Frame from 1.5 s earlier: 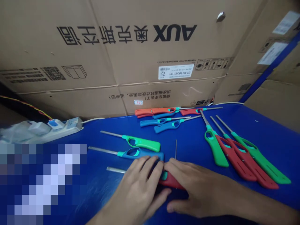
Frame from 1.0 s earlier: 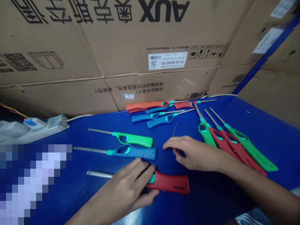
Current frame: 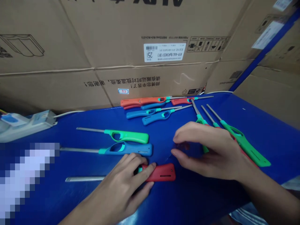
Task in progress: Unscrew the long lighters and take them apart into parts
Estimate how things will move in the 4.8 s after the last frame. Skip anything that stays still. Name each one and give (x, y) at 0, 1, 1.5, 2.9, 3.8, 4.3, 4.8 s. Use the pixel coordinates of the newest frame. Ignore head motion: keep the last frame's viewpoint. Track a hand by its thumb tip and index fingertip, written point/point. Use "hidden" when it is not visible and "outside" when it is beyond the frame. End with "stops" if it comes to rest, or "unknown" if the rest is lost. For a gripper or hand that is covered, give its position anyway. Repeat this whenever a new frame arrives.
small purple-handled screwdriver: (177, 150) (182, 149) (181, 147) hidden hidden (177, 159) (177, 159)
right hand: (175, 149)/(172, 145) (181, 149)/(179, 138) (179, 147)/(179, 135) (182, 166)/(169, 165) (183, 165)/(171, 159) (186, 164)/(166, 155) (188, 166)/(165, 167)

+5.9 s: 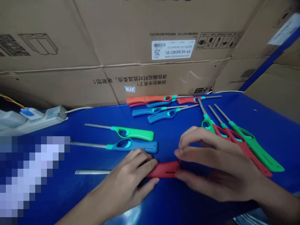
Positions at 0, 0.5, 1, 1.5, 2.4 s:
small purple-handled screwdriver: (181, 156) (177, 157) (180, 156) (188, 131) (175, 149)
right hand: (184, 171)/(174, 159) (181, 167)/(175, 159) (193, 160)/(179, 146) (187, 138)/(176, 123) (179, 167)/(183, 175)

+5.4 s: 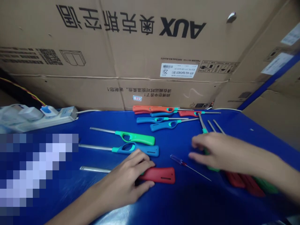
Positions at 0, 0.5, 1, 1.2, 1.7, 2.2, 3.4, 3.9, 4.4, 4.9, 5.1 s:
small purple-handled screwdriver: (187, 166) (181, 137) (201, 135) (199, 138) (199, 138) (196, 139) (189, 149) (175, 148) (170, 150) (166, 152) (172, 145)
red long lighter: (135, 173) (132, 172) (128, 164) (126, 162) (126, 161) (126, 165) (114, 134) (104, 131) stops
blue long lighter: (127, 149) (127, 149) (127, 149) (127, 149) (127, 149) (131, 149) (120, 128) (108, 124) stops
green long lighter: (127, 137) (127, 137) (127, 137) (127, 137) (129, 132) (130, 139) (123, 123) (111, 119) stops
green long lighter: (206, 134) (206, 134) (208, 143) (208, 143) (207, 144) (200, 146) (190, 152) (175, 152) (166, 151) (161, 158) (161, 156)
left hand: (151, 181)/(159, 168) (149, 182)/(155, 170) (145, 163)/(144, 137) (142, 156)/(143, 137) (139, 135)/(141, 132) (143, 150)/(145, 140) (126, 141)/(135, 124) (125, 140)/(131, 120) (144, 159)/(146, 156) (142, 161)/(146, 165) (144, 196)/(149, 164)
right hand: (192, 154)/(196, 152) (179, 140)/(181, 144) (194, 141)/(203, 139) (197, 146)/(199, 139) (202, 144)/(200, 140) (197, 146)/(194, 142) (186, 158)/(183, 152) (168, 154)/(167, 149) (166, 155)/(161, 148) (162, 156)/(158, 153) (169, 149)/(164, 146)

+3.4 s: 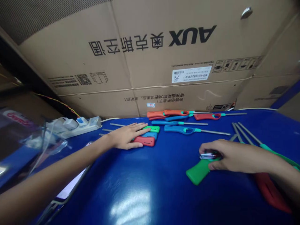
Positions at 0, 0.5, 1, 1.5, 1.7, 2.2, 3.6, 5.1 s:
small purple-handled screwdriver: (210, 156) (193, 155) (188, 157) (184, 159) (190, 151) (181, 168) (167, 169) hidden
red long lighter: (132, 139) (124, 137) stops
blue long lighter: (137, 134) (127, 131) stops
green long lighter: (139, 129) (129, 126) stops
green long lighter: (212, 159) (194, 158) (185, 158) (180, 164) (179, 162) (188, 172) (188, 173) (184, 167)
left hand: (143, 147)/(151, 130) (142, 145)/(146, 126) (162, 165)/(164, 162) (160, 167)/(164, 172) (165, 203)/(167, 170) (170, 198)/(170, 178) (169, 195)/(168, 180) (168, 192)/(168, 180)
right hand: (208, 165)/(203, 159) (187, 160)/(185, 155) (184, 162)/(178, 154) (180, 162)/(175, 160) (187, 156)/(182, 153) (182, 174)/(176, 167) (162, 179)/(164, 176) (166, 181)/(154, 186)

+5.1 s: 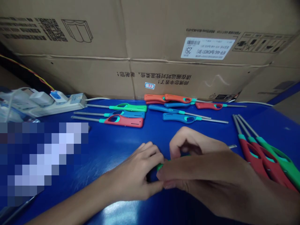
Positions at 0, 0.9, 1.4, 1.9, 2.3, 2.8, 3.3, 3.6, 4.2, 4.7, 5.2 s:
small purple-handled screwdriver: hidden (168, 167) hidden hidden hidden (175, 166) (177, 163) (179, 162) (186, 157) (188, 134) (182, 140)
green long lighter: (187, 157) (179, 169) (190, 159) (191, 157) (173, 171) (184, 167) (169, 170) (189, 165) (191, 163) (195, 165) (195, 165)
left hand: (165, 181)/(165, 169) (164, 182)/(175, 158) (165, 180)/(166, 172) (166, 180)/(169, 164) (166, 182)/(168, 168) (167, 181)/(169, 167) (167, 184)/(166, 169) (167, 182)/(167, 168) (167, 183)/(167, 166) (160, 172)/(163, 170) (160, 163)/(162, 170)
right hand: (174, 178)/(158, 187) (173, 175)/(151, 165) (176, 183)/(154, 176) (171, 177)/(152, 168) (175, 184)/(157, 177) (173, 174)/(164, 172) (175, 162)/(174, 164) (184, 172)/(167, 168) (185, 156)/(180, 159) (185, 136)/(186, 135) (182, 142)/(182, 145)

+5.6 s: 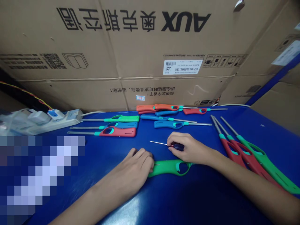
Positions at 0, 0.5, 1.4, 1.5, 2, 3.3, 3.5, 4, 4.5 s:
small purple-handled screwdriver: (170, 145) (169, 146) (167, 148) (167, 147) (165, 148) (164, 149) (163, 149) (164, 149) (166, 145)
green long lighter: (181, 167) (181, 167) (179, 169) (179, 169) (177, 170) (177, 173) (176, 173) (177, 176) (174, 174)
left hand: (147, 164)/(149, 174) (148, 169)/(148, 174) (146, 167)/(148, 172) (146, 167)/(148, 172) (143, 165)/(143, 173) (144, 169)/(142, 173) (143, 168)/(142, 175) (142, 187)/(144, 191) (141, 170)/(141, 175)
right hand: (171, 148)/(169, 149) (171, 149)/(167, 150) (170, 151)/(166, 153) (170, 151)/(165, 152) (170, 151)/(164, 154) (168, 153)/(163, 156) (169, 153)/(163, 156) (169, 152)/(164, 155) (170, 149)/(165, 152)

